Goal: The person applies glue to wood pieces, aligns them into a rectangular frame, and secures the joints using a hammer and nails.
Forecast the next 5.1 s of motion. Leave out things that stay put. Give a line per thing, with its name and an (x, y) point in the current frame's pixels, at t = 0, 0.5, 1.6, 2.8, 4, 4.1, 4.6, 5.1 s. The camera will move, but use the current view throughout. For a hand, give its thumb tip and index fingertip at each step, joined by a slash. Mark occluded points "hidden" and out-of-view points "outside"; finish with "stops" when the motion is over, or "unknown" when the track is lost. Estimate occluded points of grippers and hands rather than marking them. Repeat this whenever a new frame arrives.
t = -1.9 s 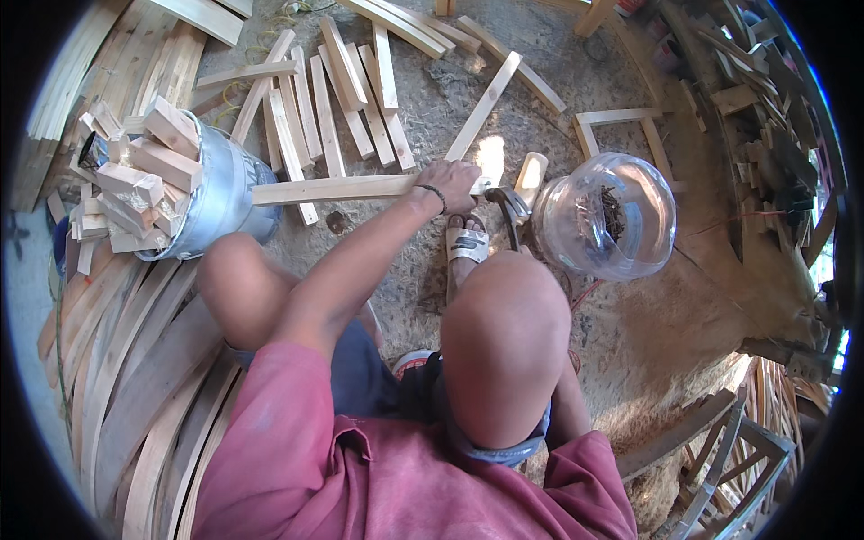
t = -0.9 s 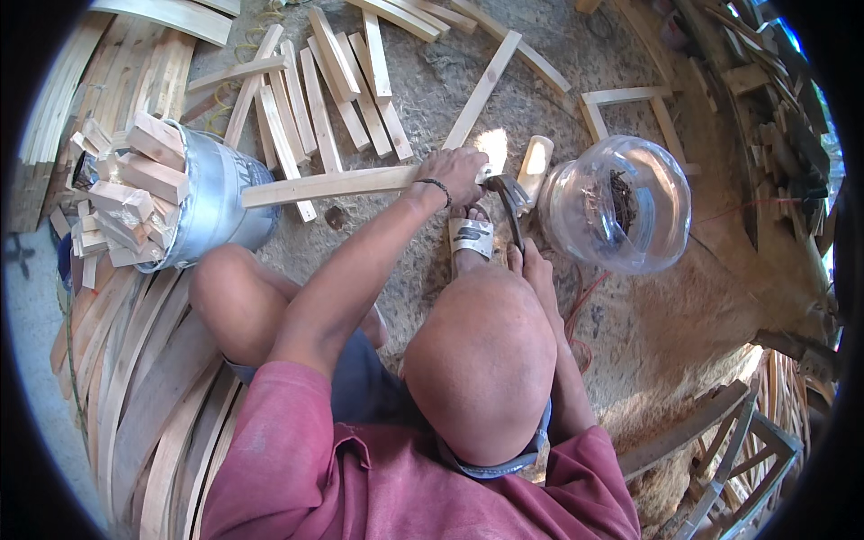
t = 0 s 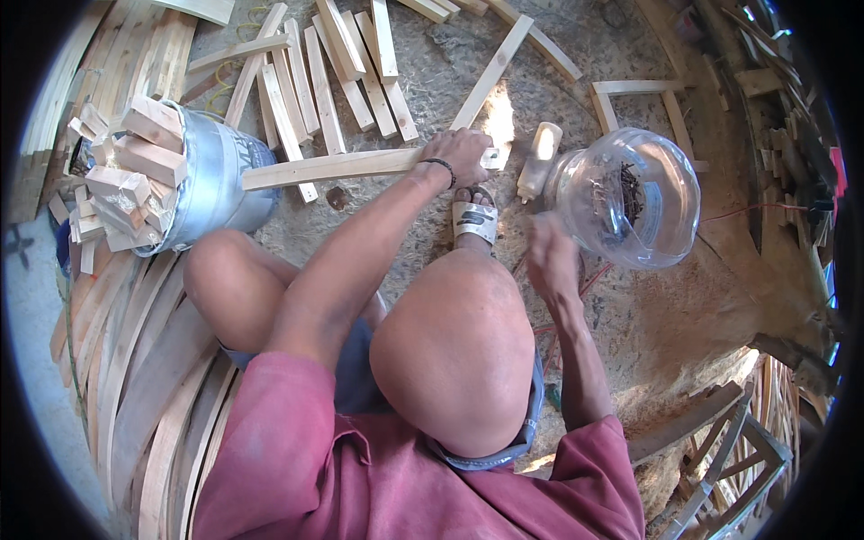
claw hammer: (543, 232) (543, 225) (525, 173) hidden hidden (601, 382) (533, 245) (426, 167)
L-shaped wooden frame section: (365, 163) (362, 163) (359, 165) (346, 148) (360, 181) (360, 175) (383, 174) (389, 180)
left hand: (488, 171)/(481, 148) (488, 175)/(486, 153) (480, 176)/(477, 155) (348, 8)/outside (375, 194)/(342, 158) (378, 187)/(350, 155) (391, 190)/(366, 156) (405, 191)/(381, 161)
right hand: (545, 225)/(544, 226) (543, 221)/(544, 226) (523, 211)/(527, 217) (666, 241)/(666, 232) (552, 304)/(556, 294) (594, 321)/(599, 303) (540, 319)/(543, 270) (462, 238)/(459, 186)

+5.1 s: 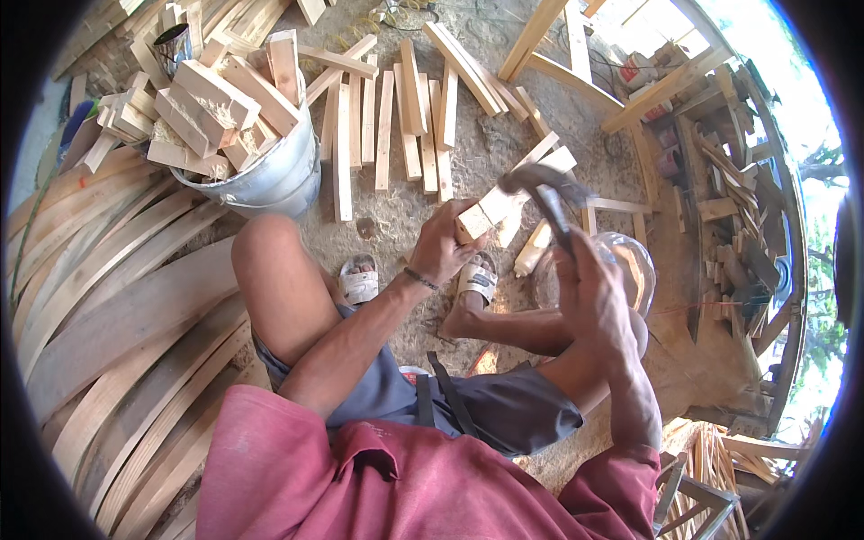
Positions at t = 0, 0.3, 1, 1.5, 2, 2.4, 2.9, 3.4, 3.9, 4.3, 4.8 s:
claw hammer: (555, 216) (545, 232) (547, 236) (569, 224) (547, 242) (554, 241) (573, 261) (562, 265) (563, 275) (683, 327) hidden
L-shaped wooden frame section: (478, 221) (486, 226) (490, 230) (483, 227) (492, 236) (499, 242) (498, 247) (499, 245) (504, 250) (460, 191) (433, 219)
left hand: (489, 233)/(475, 207) (494, 238)/(481, 208) (495, 240)/(485, 210) (493, 239)/(484, 215) (499, 249)/(491, 216) (502, 262)/(496, 221) (503, 267)/(497, 224) (503, 263)/(498, 222) (507, 268)/(498, 228) (485, 191)/(470, 173) (415, 137)/(434, 144)
right hand: (565, 258)/(568, 232) (557, 263)/(557, 241) (558, 266)/(562, 252) (565, 263)/(572, 255) (557, 268)/(563, 266) (560, 271)/(566, 263) (563, 288)/(569, 277) (557, 290)/(566, 284) (564, 301)/(574, 292) (661, 343)/(663, 337) (501, 377)/(503, 369)

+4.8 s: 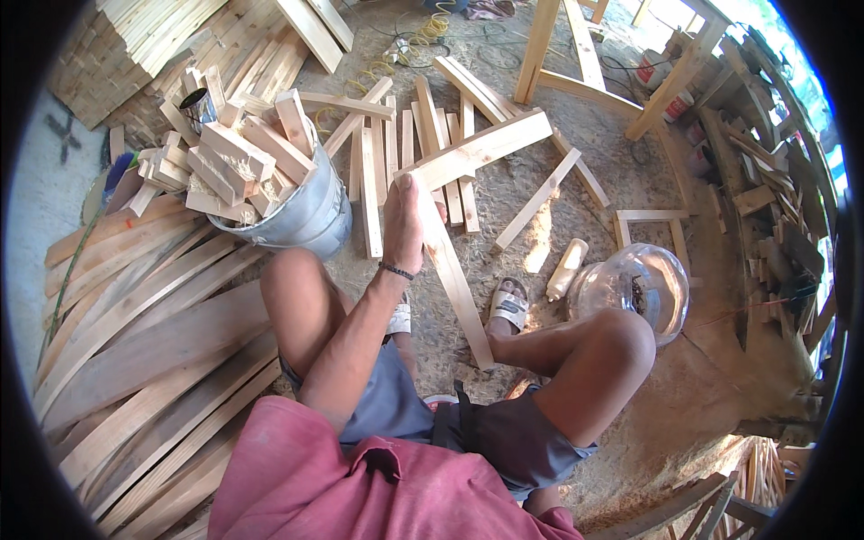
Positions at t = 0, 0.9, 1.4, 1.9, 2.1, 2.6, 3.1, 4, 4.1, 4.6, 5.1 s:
L-shaped wooden frame section: (439, 250) (462, 254) (523, 192) (478, 232) (471, 248) (446, 245) (437, 251) stops
white glue bottle: (566, 269) (566, 269) (566, 269) (566, 269) (566, 269) (566, 269) (566, 269) (566, 269) (566, 269) (538, 248) (569, 187)
short wood piece with knots: hidden hidden hidden hidden hidden hidden hidden (113, 159) (126, 149) (154, 173) (395, 204)
left hand: (402, 175)/(428, 178) (458, 263)/(455, 214) (423, 251)/(408, 228) (427, 266)/(401, 251) (429, 285)/(409, 277) (413, 299)/(401, 286) (161, 133)/(157, 131) (104, 171)/(95, 168) (110, 166)/(101, 164) (109, 235)/(113, 215) (316, 124)/(347, 128)
right hand: (533, 402)/(536, 394) (496, 269)/(499, 230) (610, 207)/(624, 177) (604, 260)/(613, 226) (584, 279)/(594, 243) (487, 353)/(483, 343) (486, 351)/(468, 338) (551, 263)/(564, 251) (563, 261)/(577, 249) (553, 228)/(559, 226) (627, 170)/(589, 155)

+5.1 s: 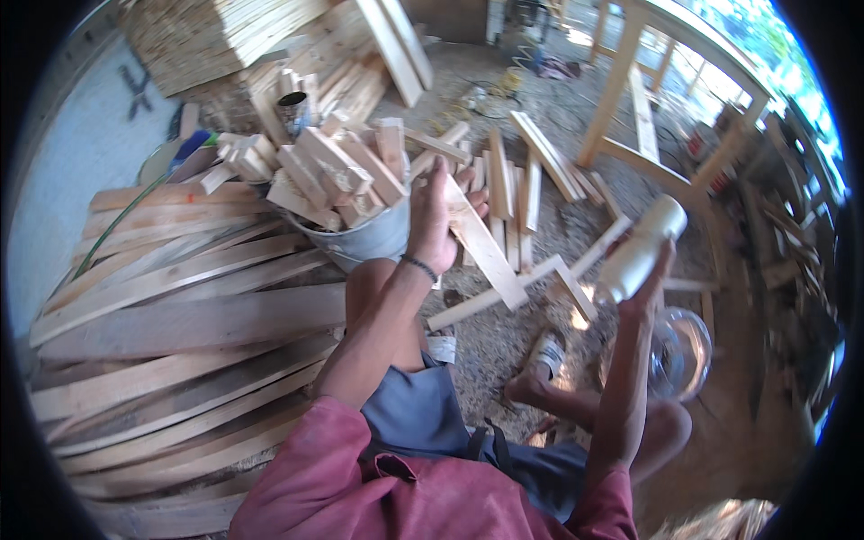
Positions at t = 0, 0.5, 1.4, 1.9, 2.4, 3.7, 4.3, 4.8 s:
white glue bottle: (640, 251) (685, 285) (674, 278) (680, 281) (676, 284) (681, 302) (668, 300) (670, 300)
short wood piece with knots: (479, 243) (539, 309) (562, 325) (548, 333) (575, 324) (573, 326) (565, 332) (570, 339)
left hand: (426, 157)/(444, 166) (548, 256)/(548, 243) (577, 312)/(581, 279) (572, 301)/(576, 279) (585, 339)/(585, 311) (576, 345)/(586, 314) (580, 351)/(581, 322) (582, 357)/(585, 329)
right hand: (670, 240)/(639, 224) (685, 306)/(673, 258) (668, 275)/(657, 257) (681, 273)/(673, 257) (661, 274)/(660, 260) (693, 291)/(684, 273) (666, 285)/(665, 273) (669, 284)/(667, 272)

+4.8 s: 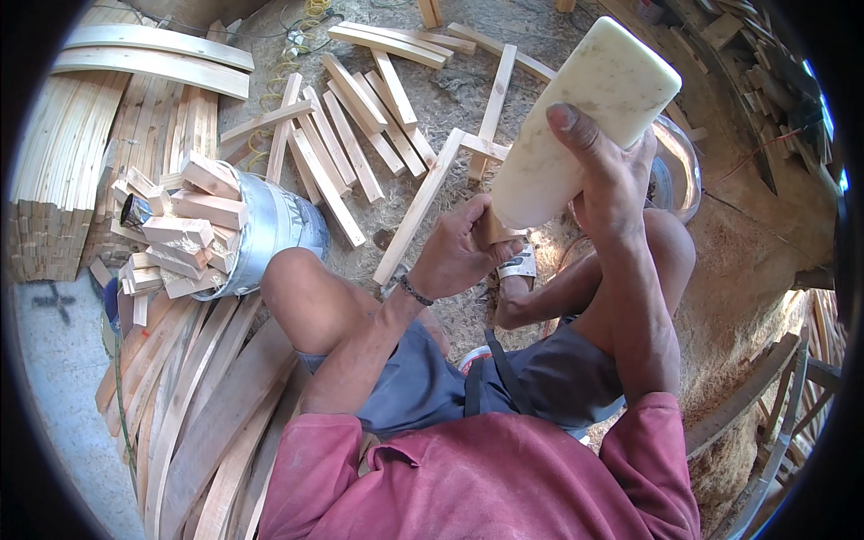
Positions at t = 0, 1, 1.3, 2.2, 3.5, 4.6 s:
L-shaped wooden frame section: (419, 207) (419, 207) (419, 207) (419, 207) (417, 203) (462, 120)
white glue bottle: (583, 126) (590, 129) (580, 125) (540, 233) (552, 231) (552, 231)
short wood piece with knots: (494, 232) (497, 228) (502, 229) (450, 230) (594, 144) (446, 221)
left hand: (521, 247)/(509, 208) (523, 250)/(512, 205) (519, 252)/(508, 205) (455, 197)/(446, 170) (409, 251)/(401, 251) (428, 242)/(423, 211)
right hand: (556, 106)/(556, 85) (554, 123)/(562, 93) (569, 93)/(564, 88) (534, 221)/(555, 192) (602, 75)/(582, 69) (411, 232)/(424, 197)

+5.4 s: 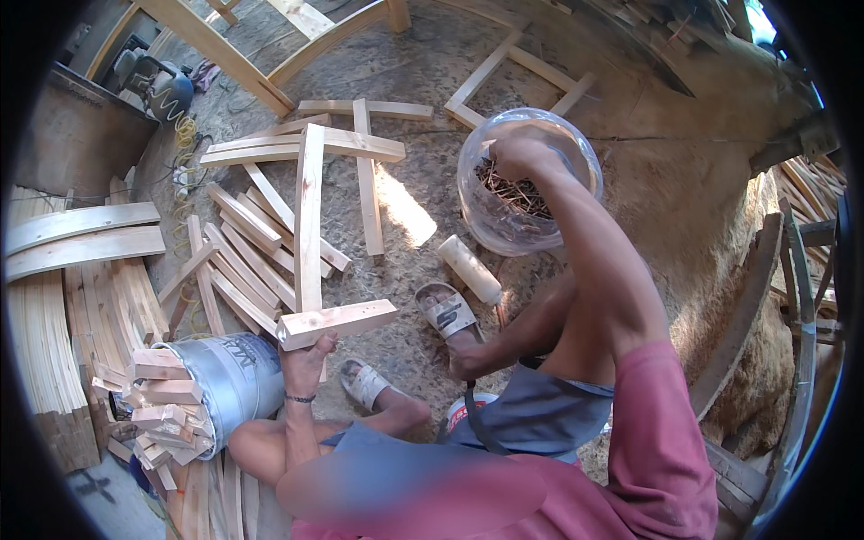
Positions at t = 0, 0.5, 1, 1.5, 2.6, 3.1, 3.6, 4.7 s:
L-shaped wooden frame section: (309, 223) (298, 232) (256, 240) (245, 254) (190, 355) (189, 365) (201, 361) (225, 340)
short wood piece with knots: (337, 323) (329, 330) (309, 332) (302, 338) (348, 318) (325, 387) (316, 394) (339, 382)
left hand: (329, 334)/(320, 323) (329, 342)/(319, 330) (316, 346)/(306, 328) (313, 350)/(306, 328) (224, 392)/(243, 381) (221, 408)/(241, 391) (254, 421)/(250, 388) (275, 410)/(260, 382)
right hand: (504, 165)/(495, 159) (499, 163)/(499, 164) (517, 154)/(517, 150) (368, 271)/(352, 246) (313, 312)/(318, 289) (296, 404)/(292, 366) (290, 415)/(289, 380) (303, 408)/(298, 371)

